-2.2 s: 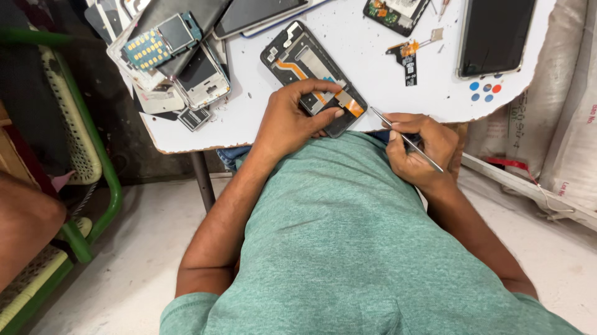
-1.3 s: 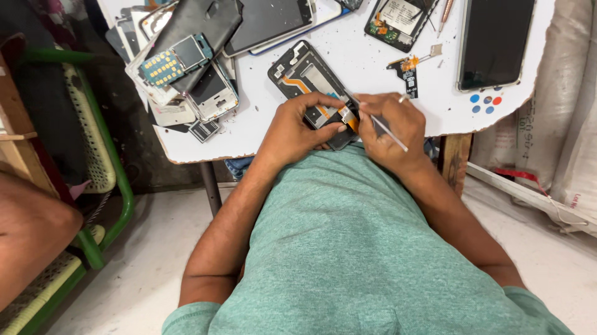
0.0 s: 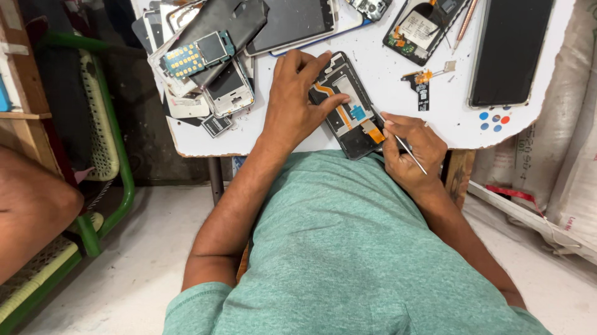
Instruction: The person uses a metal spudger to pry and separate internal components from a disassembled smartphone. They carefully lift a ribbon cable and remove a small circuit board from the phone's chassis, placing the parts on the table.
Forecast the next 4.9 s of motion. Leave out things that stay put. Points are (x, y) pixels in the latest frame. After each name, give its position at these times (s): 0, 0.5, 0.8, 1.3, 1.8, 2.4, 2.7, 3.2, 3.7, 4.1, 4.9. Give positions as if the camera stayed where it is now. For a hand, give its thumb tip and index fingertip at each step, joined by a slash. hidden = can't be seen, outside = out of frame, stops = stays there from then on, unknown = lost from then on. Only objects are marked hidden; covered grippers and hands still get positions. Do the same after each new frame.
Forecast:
metal tweezers (prying tool): (400, 140) (401, 147) (410, 135) (414, 164) (399, 155) (411, 169) (406, 165) (404, 138) (427, 157) (422, 159) (405, 164)
left hand: (348, 102)/(329, 52) (348, 106)/(327, 60) (348, 108)/(325, 64) (346, 105)/(325, 61) (346, 104)/(328, 59) (347, 103)/(329, 59) (347, 106)/(329, 61) stops
right hand: (387, 129)/(389, 125) (387, 133)/(391, 130) (390, 125)/(392, 120) (400, 154)/(404, 150) (388, 143)/(391, 138) (395, 151)/(399, 149) (392, 147)/(395, 145) (385, 127)/(388, 124) (407, 141)/(414, 139) (399, 147)/(403, 138) (389, 147)/(393, 145)

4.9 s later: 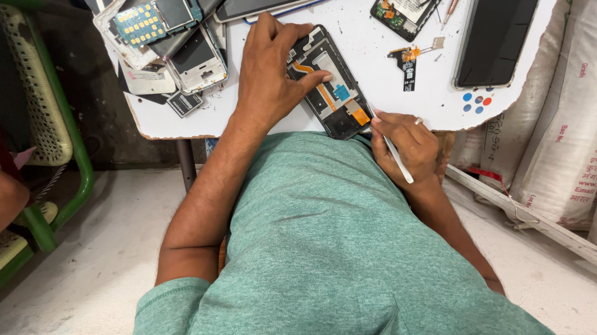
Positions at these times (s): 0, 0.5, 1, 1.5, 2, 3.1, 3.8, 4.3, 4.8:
metal tweezers (prying tool): (389, 142) (398, 156) (397, 155) (393, 153) (396, 150) (401, 146) (383, 126) (409, 154) (401, 152)
left hand: (331, 79)/(310, 31) (332, 76)/(310, 30) (330, 76)/(308, 28) (325, 75)/(304, 25) (323, 71)/(299, 22) (325, 71)/(301, 21) (329, 78)/(308, 24) (327, 74)/(304, 22) (320, 74)/(299, 22)
right hand: (373, 125)/(377, 122) (383, 138)/(384, 134) (382, 136)/(379, 132) (378, 133)/(375, 130) (373, 130)/(379, 125) (387, 136)/(392, 130) (371, 114)/(375, 111) (391, 139)/(394, 132) (385, 140)/(391, 134)

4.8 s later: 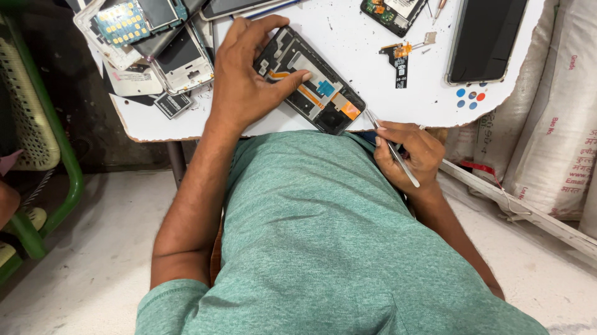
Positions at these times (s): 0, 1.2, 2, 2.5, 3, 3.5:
black smartphone chassis with orange ribbon cables: (310, 81) (311, 117) stops
metal tweezers (prying tool): (393, 149) (392, 145) (380, 141) (391, 121) (401, 136) (384, 137)
left hand: (308, 73)/(285, 21) (299, 109)/(288, 93) stops
right hand: (377, 137)/(383, 131) (376, 132)/(380, 125) (368, 124)/(372, 120) (372, 108)/(371, 101) (382, 118)/(381, 113) (367, 114)/(369, 109)

